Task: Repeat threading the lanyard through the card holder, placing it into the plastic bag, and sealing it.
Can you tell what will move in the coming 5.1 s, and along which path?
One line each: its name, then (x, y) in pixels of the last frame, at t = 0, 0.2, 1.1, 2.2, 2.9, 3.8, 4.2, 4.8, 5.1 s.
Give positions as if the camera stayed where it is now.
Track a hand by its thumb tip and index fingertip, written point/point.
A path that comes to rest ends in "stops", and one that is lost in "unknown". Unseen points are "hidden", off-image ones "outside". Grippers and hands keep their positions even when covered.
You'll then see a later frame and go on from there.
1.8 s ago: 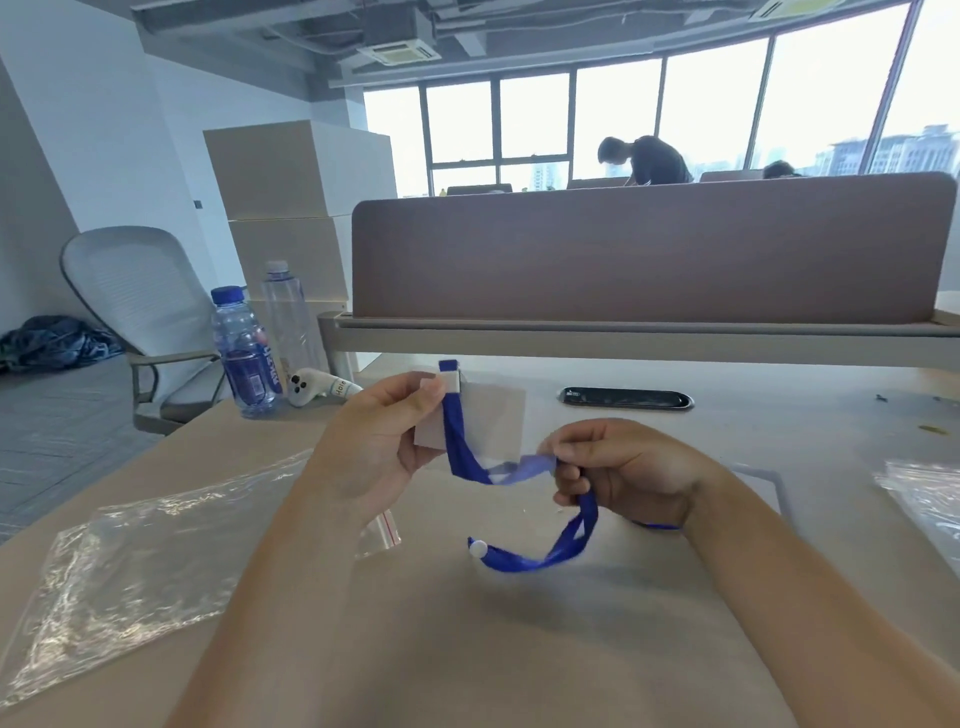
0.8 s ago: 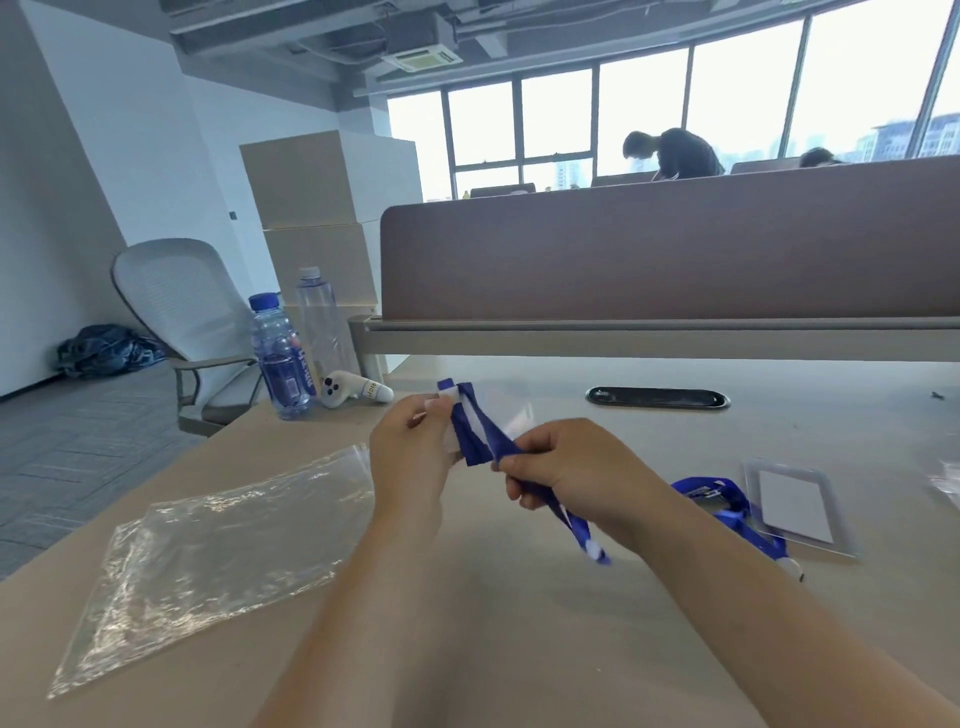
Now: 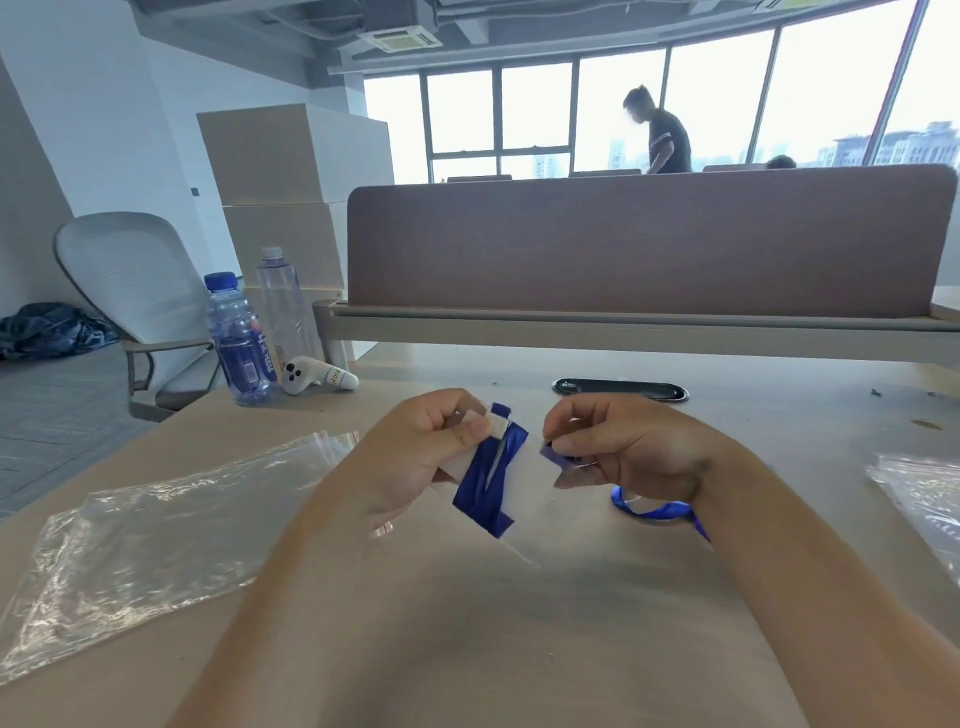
clear card holder with white card: (522, 492) (524, 506) (511, 476) (503, 461) (424, 458) (450, 454) (444, 441) (437, 380) (431, 411)
blue lanyard: (489, 477) (494, 491) (479, 463) (481, 455) (405, 451) (431, 446) (427, 435) (422, 381) (416, 410)
clear zip bag: (180, 537) (180, 537) (180, 537) (180, 537) (189, 537) (245, 526) (250, 519) (286, 507) (277, 499)
left hand: (486, 415)/(489, 427) (498, 431)/(499, 446) (473, 407)/(481, 424) (452, 398)/(465, 409) (349, 488)/(350, 518) (390, 498)/(377, 520) (383, 493)/(381, 480) (400, 466)/(401, 473) (380, 445)/(383, 450)
right hand: (555, 453)/(543, 443) (540, 448)/(536, 439) (493, 427)/(502, 431) (495, 429)/(504, 407) (420, 427)/(431, 408) (442, 425)/(453, 406) (441, 412)/(453, 394) (446, 358)/(464, 342) (430, 387)/(450, 374)

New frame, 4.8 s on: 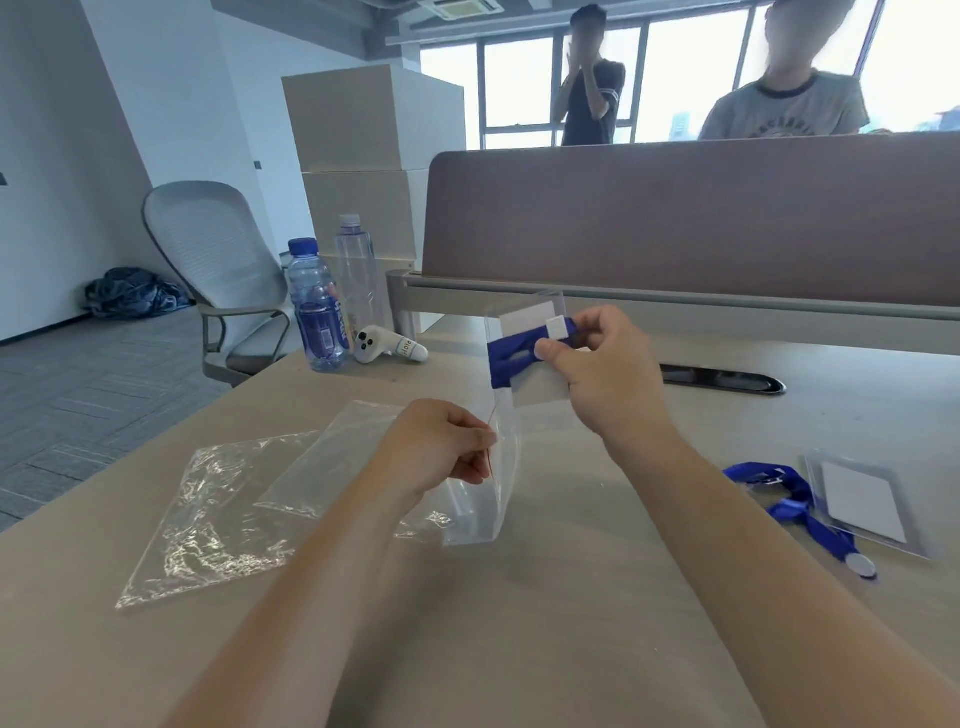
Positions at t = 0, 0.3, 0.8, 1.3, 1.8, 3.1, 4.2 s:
clear card holder with white card: (534, 354) (524, 387) (513, 444) (506, 456) (484, 472) (433, 470) (400, 501)
blue lanyard: (519, 354) (509, 384) (493, 442) (485, 461) (461, 472) (433, 460) (393, 501)
clear zip bag: (393, 473) (387, 465) (414, 472) (409, 470) (413, 467) (432, 449) (391, 492)
left hand: (489, 441)/(490, 448) (469, 418)/(472, 423) (467, 405)/(474, 413) (471, 409)/(482, 416) (466, 400)/(479, 407) (380, 413)/(396, 421) (374, 439)/(369, 448)
right hand: (546, 332)/(566, 316) (526, 361)/(546, 349) (498, 421)/(519, 403) (491, 434)/(513, 415) (490, 428)/(502, 414) (562, 382)/(545, 407) (441, 443)/(441, 409)

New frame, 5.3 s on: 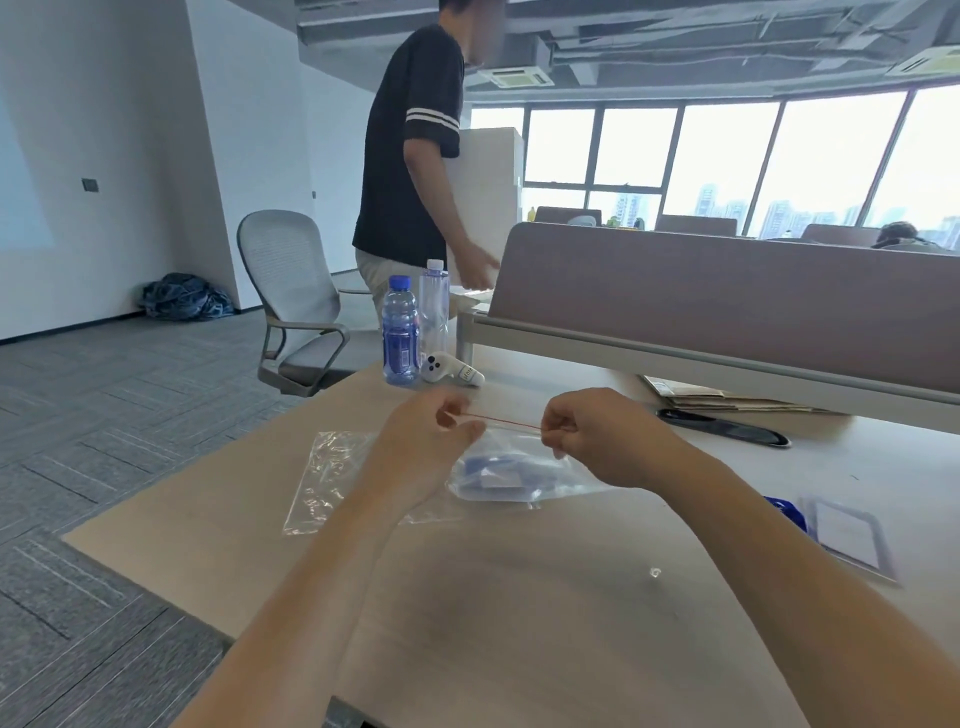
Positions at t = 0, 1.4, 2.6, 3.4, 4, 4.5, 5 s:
clear card holder with white card: (502, 479) (544, 490) (803, 515) hidden outside outside outside
blue lanyard: (495, 479) (540, 494) (786, 498) outside outside outside outside
clear zip bag: (513, 465) (566, 465) (799, 390) outside outside outside outside
left hand: (480, 421)/(474, 410) (565, 421)/(560, 431) (691, 231)/(695, 241) outside outside outside outside
right hand: (547, 428)/(546, 440) (631, 429)/(630, 438) (935, 266)/(939, 267) outside outside outside outside

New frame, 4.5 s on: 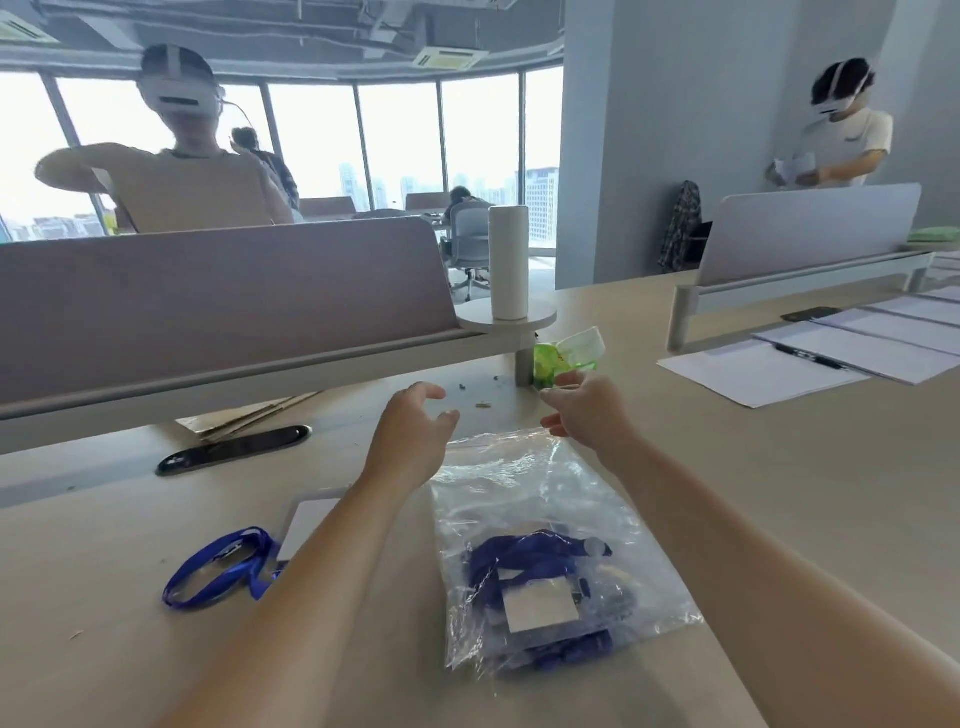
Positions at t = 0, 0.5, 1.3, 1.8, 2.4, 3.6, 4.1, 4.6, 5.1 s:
clear card holder with white card: (307, 527) (307, 527) (299, 534) (296, 503) (151, 540) (3, 474) (81, 493) (104, 514) (25, 486)
blue lanyard: (222, 567) (222, 567) (222, 567) (222, 567) (222, 567) (44, 618) (49, 605) (63, 602) (30, 585)
left hand: (452, 407)/(445, 392) (258, 443)/(277, 446) (214, 522)/(228, 530) (194, 521)/(207, 526) (101, 517)/(106, 521) outside (24, 468)/(65, 475) (60, 477)/(84, 480) outside
right hand: (544, 392)/(551, 386) (342, 430)/(340, 429) (272, 533)/(324, 524) (326, 510)/(339, 503) (228, 490)/(255, 483) (80, 475)/(63, 485) (57, 447)/(57, 459) (66, 456)/(63, 463) (72, 432)/(122, 473)

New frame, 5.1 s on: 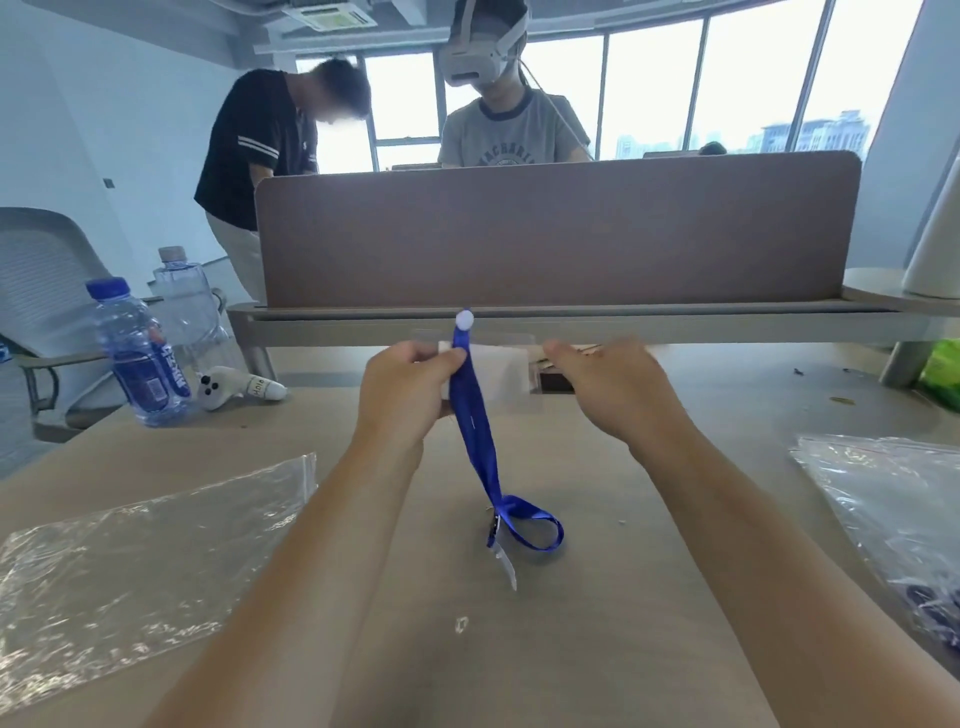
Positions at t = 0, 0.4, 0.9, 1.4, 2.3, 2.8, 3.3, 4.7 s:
clear card holder with white card: (492, 375) (477, 337) (501, 413) (474, 391) (515, 453) (503, 457) (500, 430) (486, 453)
blue lanyard: (486, 458) (479, 424) (481, 409) (473, 376) (492, 428) (488, 435) (475, 417) (468, 437)
left hand: (455, 349)/(454, 356) (442, 320)/(441, 327) (475, 368)/(470, 366) (444, 352)/(446, 362) (493, 396)/(489, 392) (490, 407)/(490, 397) (474, 378)/(467, 376) (446, 362)/(438, 386)
right hand: (549, 336)/(578, 383) (452, 441)/(442, 441) (532, 400)/(522, 400) (511, 377)/(499, 369) (547, 419)/(538, 412) (540, 381)/(524, 390) (522, 365)/(496, 384) (486, 403)/(482, 393)

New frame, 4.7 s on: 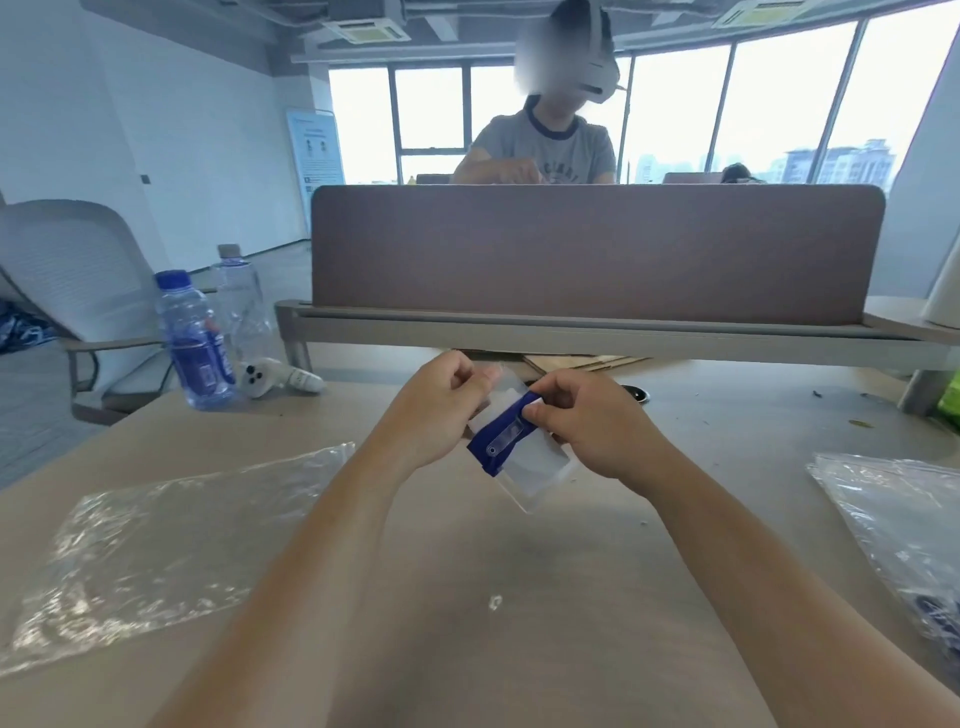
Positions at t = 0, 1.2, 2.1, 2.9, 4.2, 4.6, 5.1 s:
clear card holder with white card: (525, 447) (425, 463) (432, 462) (440, 396) (431, 472) (404, 514) (393, 525)
blue lanyard: (504, 434) (414, 454) (418, 450) (433, 391) (421, 453) (397, 502) (410, 517)
clear zip bag: (180, 543) (224, 547) (239, 546) (318, 531) (339, 494) (340, 495) (387, 494)
left hand: (494, 362)/(483, 383) (384, 531)/(402, 518) (370, 515)/(364, 519) (415, 483)/(409, 484) (398, 455)/(397, 459) (390, 441)/(383, 451) (392, 442)/(385, 452)
right hand: (527, 401)/(524, 392) (429, 423)/(431, 422) (435, 419)/(435, 417) (460, 367)/(468, 363) (422, 435)/(439, 425) (425, 438)/(418, 431) (451, 422)/(435, 429)

